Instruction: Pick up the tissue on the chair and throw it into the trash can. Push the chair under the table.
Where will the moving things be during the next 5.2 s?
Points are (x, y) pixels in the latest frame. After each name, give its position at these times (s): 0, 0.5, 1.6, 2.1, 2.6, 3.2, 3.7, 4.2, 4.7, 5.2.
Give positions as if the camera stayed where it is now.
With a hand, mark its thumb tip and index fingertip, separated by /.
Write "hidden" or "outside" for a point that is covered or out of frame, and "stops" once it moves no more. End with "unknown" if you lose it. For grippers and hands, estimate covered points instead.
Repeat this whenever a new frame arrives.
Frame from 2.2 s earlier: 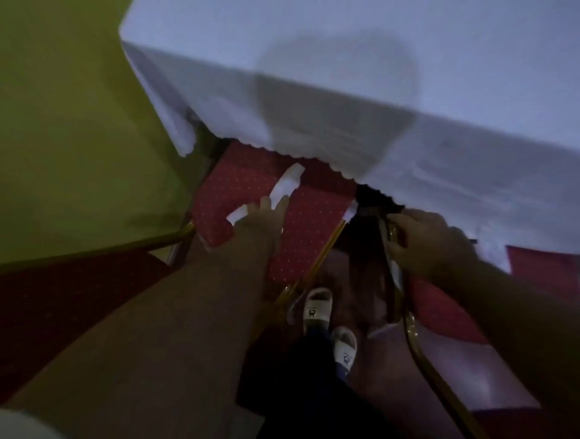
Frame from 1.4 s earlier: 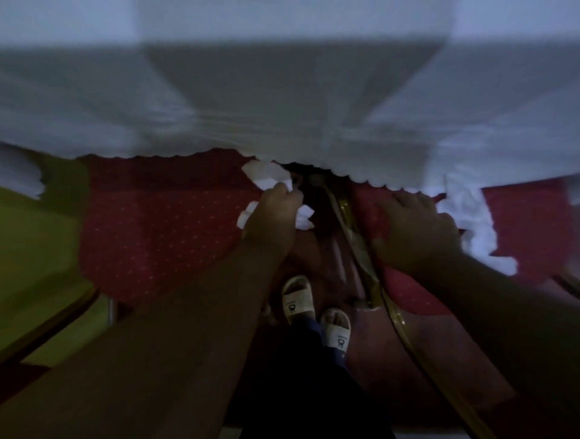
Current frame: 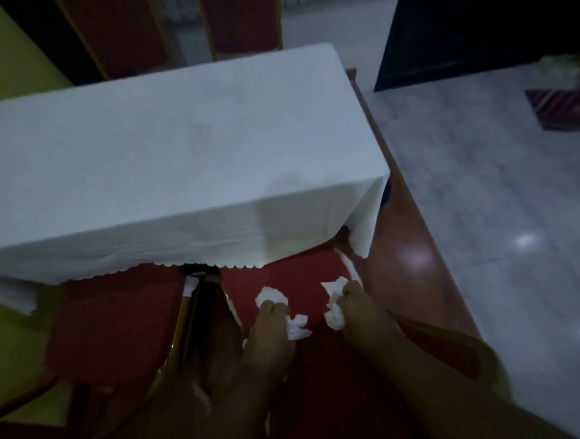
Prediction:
white tissue: (279, 312) (378, 294) (387, 153) (361, 175) (386, 138) hidden hidden hidden hidden hidden
white tissue: (332, 286) (436, 268) hidden (369, 174) (395, 140) hidden hidden hidden hidden hidden
red chair with gold frame: (118, 330) (118, 330) (118, 330) (118, 330) (118, 330) (118, 330) (118, 330) (118, 330) (132, 343) (126, 339)
left hand: (293, 330)/(291, 314) (384, 299)/(382, 288) (401, 166)/(394, 163) (374, 178)/(356, 177) (399, 156)/(394, 162) (386, 227)/(329, 206) (211, 373)/(157, 337) outside outside outside

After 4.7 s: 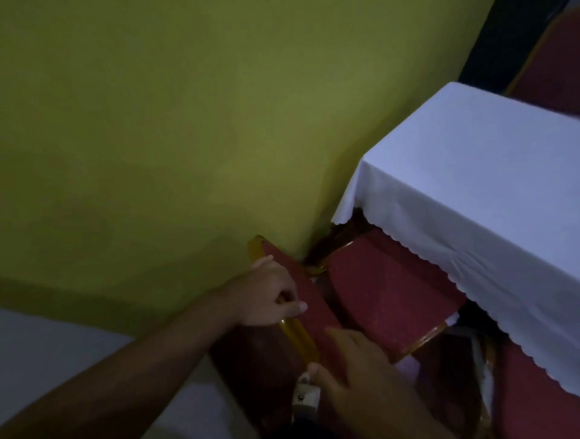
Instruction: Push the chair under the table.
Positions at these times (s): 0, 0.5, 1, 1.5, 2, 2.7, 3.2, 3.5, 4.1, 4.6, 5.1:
red chair with gold frame: (367, 303) (376, 301) (397, 304) (406, 289) (400, 285) (395, 280) stops
red chair with gold frame: (539, 398) (539, 398) (539, 398) (539, 398) (539, 398) (539, 398) outside outside (576, 409) outside outside
left hand: (307, 308)/(300, 300) (277, 314)/(285, 280) (361, 346)/(345, 312) (403, 290)/(376, 267) (500, 357)/(469, 336) unknown
right hand: (309, 367)/(321, 320) (289, 337)/(301, 317) (374, 358)/(393, 362) (404, 309)/(422, 305) (517, 403)/(517, 377) unknown

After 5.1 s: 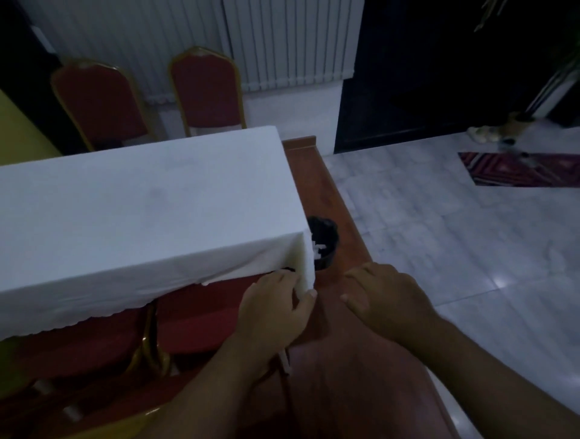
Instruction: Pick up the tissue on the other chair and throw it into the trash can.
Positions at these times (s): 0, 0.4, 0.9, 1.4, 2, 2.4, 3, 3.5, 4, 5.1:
white tissue with blue wrapper: hidden hidden hidden (141, 177) (141, 177) (141, 177) (141, 177) (144, 180) (199, 158) (259, 133)
large white tissue: hidden hidden hidden (227, 164) (227, 164) (227, 164) (227, 164) (227, 164) (227, 164) (254, 124)
left hand: (314, 289)/(303, 280) (360, 208)/(345, 204) (361, 119)/(348, 117) (319, 79)/(305, 80) (254, 64)/(242, 73) (222, 66)/(212, 77) (149, 159)/(143, 165) (152, 175)/(145, 181) (205, 145)/(204, 146) (259, 104)/(257, 108)
right hand: (344, 294)/(345, 275) (389, 205)/(390, 189) (384, 117)/(382, 109) (328, 74)/(320, 68) (259, 58)/(247, 57) (226, 58)/(214, 59) (158, 114)/(148, 115) (164, 133)/(157, 137) (208, 130)/(195, 136) (254, 106)/(251, 111)

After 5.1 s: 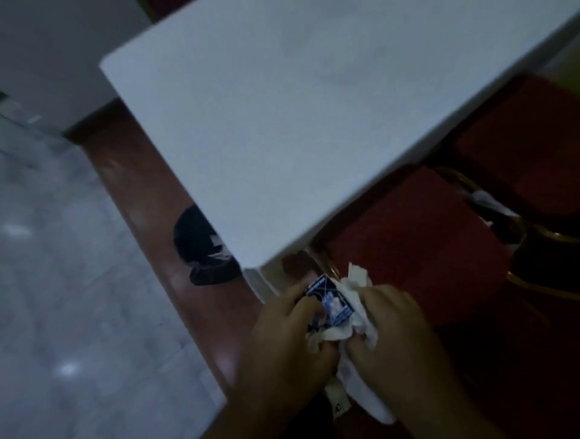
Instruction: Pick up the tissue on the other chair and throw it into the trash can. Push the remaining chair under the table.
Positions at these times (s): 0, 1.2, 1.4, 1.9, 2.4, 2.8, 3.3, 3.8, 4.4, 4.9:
white tissue with blue wrapper: (329, 306) (219, 237) (219, 237) (219, 237) (219, 237) hidden hidden hidden hidden hidden
large white tissue: (360, 330) (217, 240) (217, 240) (217, 240) (217, 240) hidden hidden hidden hidden hidden
red chair with gold frame: (530, 145) (530, 145) (530, 145) (530, 145) (530, 145) (530, 145) (530, 145) (530, 145) (549, 160) (532, 148)
left hand: (334, 345)/(328, 319) (188, 230)/(180, 214) (164, 230)/(153, 205) (246, 424)/(189, 296) outside/(578, 291) outside outside outside outside outside
right hand: (353, 333)/(347, 303) (186, 227)/(190, 215) (147, 227)/(153, 206) outside/(252, 324) outside outside unknown

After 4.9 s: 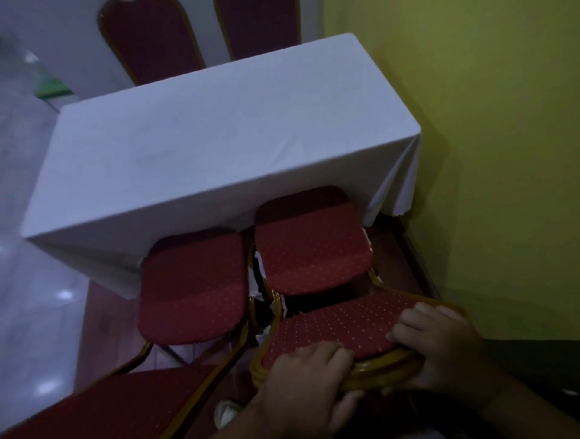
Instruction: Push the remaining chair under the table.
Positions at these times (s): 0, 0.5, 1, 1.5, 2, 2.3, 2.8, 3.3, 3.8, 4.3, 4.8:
red chair with gold frame: (315, 252) (305, 234) (298, 215) (297, 210) (293, 214) stops
red chair with gold frame: (193, 294) (193, 294) (193, 294) (193, 294) (193, 294) (193, 294) (189, 299) (193, 277) (194, 265) (191, 250) (191, 239)
left hand: (365, 402)/(354, 367) (318, 301)/(300, 291) (303, 244)/(286, 237) (298, 233)/(283, 228) (135, 305)/(144, 279) outside/(32, 373) outside outside (21, 386)/(21, 378) (31, 333)/(47, 320) (53, 290)/(37, 296)
right hand: (378, 384)/(397, 343) (329, 300)/(363, 276) (313, 243)/(343, 226) (310, 232)/(335, 215) (175, 300)/(195, 266) outside/(45, 384) outside outside/(63, 411) (59, 385)/(102, 348) (45, 340)/(103, 311) (72, 299)/(101, 279)

